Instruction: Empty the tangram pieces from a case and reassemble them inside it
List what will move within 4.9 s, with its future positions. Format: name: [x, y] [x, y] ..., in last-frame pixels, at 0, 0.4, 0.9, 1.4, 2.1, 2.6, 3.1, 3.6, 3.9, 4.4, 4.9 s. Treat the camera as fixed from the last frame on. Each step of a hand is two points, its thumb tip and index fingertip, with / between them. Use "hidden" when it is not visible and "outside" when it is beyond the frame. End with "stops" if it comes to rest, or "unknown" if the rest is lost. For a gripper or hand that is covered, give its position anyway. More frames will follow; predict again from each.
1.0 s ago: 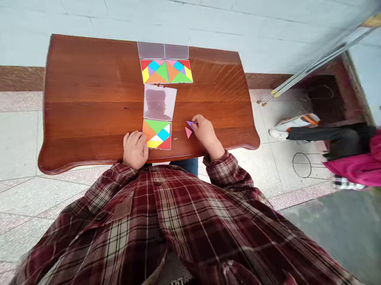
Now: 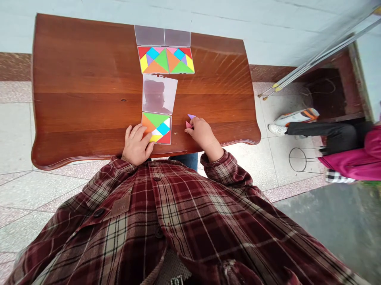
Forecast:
small pink triangle: [188, 125] [173, 127] [157, 132] stops
left hand: [153, 144]/[152, 137] [151, 144]/[154, 141] [151, 145]/[153, 142] [153, 145]/[153, 141] [135, 137]/[142, 135] [142, 140]/[147, 137] [146, 143]/[152, 140] [146, 143]/[153, 138] stops
right hand: [186, 130]/[188, 126] [176, 126]/[173, 129] [159, 128]/[159, 133] [161, 127]/[156, 126] [158, 139]/[152, 137] [164, 136]/[159, 138] [162, 138]/[159, 140] [162, 139]/[158, 139] [175, 127]/[170, 125] [188, 118]/[191, 117] [184, 117]/[189, 118]

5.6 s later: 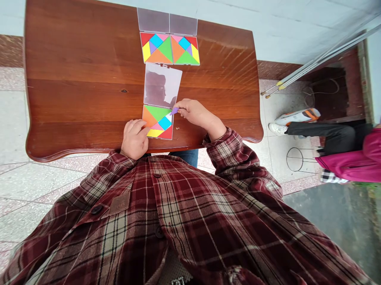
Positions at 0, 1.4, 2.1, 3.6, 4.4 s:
small purple triangle: [175, 111] [171, 116] [170, 117] [170, 116] [166, 114]
left hand: [146, 138]/[153, 130] [146, 137]/[151, 134] [146, 137]/[151, 133] [151, 138]/[153, 132] [154, 136]/[152, 126]
right hand: [176, 111]/[173, 114] [173, 117]/[170, 116] [174, 116]/[168, 117] [170, 116]/[168, 116] [179, 129]/[174, 129]

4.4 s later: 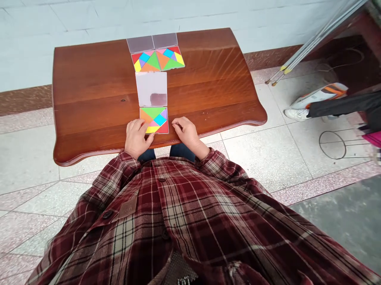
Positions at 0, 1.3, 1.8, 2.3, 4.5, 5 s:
clear plastic tangram case: [153, 105] [151, 103] hidden hidden [117, 58] [115, 55]
left hand: [153, 134]/[151, 126] [137, 101]/[137, 98] unknown
right hand: [175, 124]/[171, 126] [165, 133]/[164, 132] [165, 124]/[163, 127] [164, 122]/[162, 126] [165, 121]/[163, 124] [165, 120]/[162, 122]

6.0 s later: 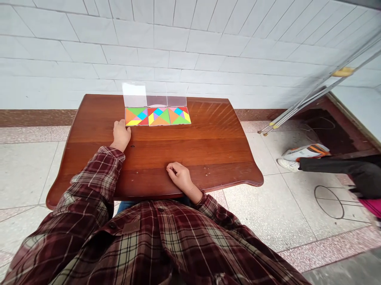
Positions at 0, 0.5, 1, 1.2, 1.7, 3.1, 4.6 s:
clear plastic tangram case: [177, 108] [177, 108] [177, 108] [177, 108] [177, 108] [184, 130] [154, 154]
left hand: [128, 129]/[128, 125] [127, 127]/[127, 127] [127, 128]/[124, 124] [132, 133]/[127, 125] [148, 177]/[151, 171] [146, 172]/[150, 171] [140, 154]/[143, 152]
right hand: [169, 169]/[168, 172] [169, 169]/[167, 172] [169, 169]/[167, 172] [172, 169]/[171, 169] [195, 122]/[193, 123] [200, 146]/[199, 146] [173, 167]/[169, 165]

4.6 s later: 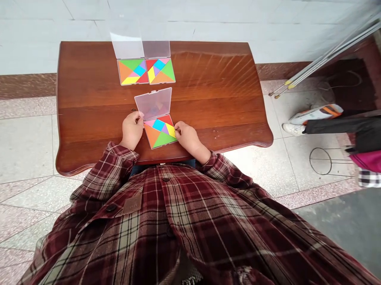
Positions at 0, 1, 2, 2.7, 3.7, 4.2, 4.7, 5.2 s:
blue square piece: [158, 125] [157, 125] [185, 118] stops
small purple triangle: [165, 129] [165, 129] [165, 129] [165, 132] [183, 122] stops
yellow parallelogram piece: [171, 130] [171, 130] [171, 130] [171, 130] [171, 130] [168, 138] [174, 125] [184, 119]
left hand: [141, 120]/[144, 117] [143, 120]/[146, 120] [144, 119]/[145, 120] [144, 119]/[145, 120] [143, 119]/[145, 121] [144, 119]/[145, 120] [143, 119]/[145, 120] [146, 122]/[147, 124]
right hand: [178, 132]/[174, 130] [160, 129]/[158, 122] [187, 118]/[185, 113] [169, 133]/[163, 134] [171, 131]/[165, 132] [171, 132]/[165, 134] [181, 121]/[179, 124] [166, 127]/[162, 123]

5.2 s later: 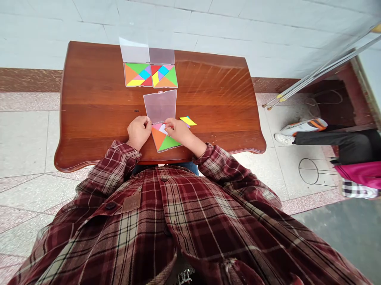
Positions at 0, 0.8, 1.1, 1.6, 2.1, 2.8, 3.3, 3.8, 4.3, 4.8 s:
small pink triangle: [157, 127] [158, 129] [159, 127] [169, 121] [191, 121] [191, 121] hidden hidden hidden hidden
large green triangle: [168, 143] [168, 143] [168, 143] [168, 143] [168, 143] [172, 143] [195, 119] stops
large orange triangle: [158, 139] [158, 139] [158, 139] [158, 139] [158, 139] [158, 139] [158, 139] [158, 139] [159, 136] [196, 121]
right hand: [168, 129]/[164, 125] [164, 127]/[166, 124] [161, 130]/[159, 126] [173, 121]/[170, 122] [175, 134]/[174, 130] [172, 144]/[177, 143] [194, 120]/[196, 123] [165, 138]/[167, 128] [158, 140]/[158, 135] [197, 123]/[198, 119]

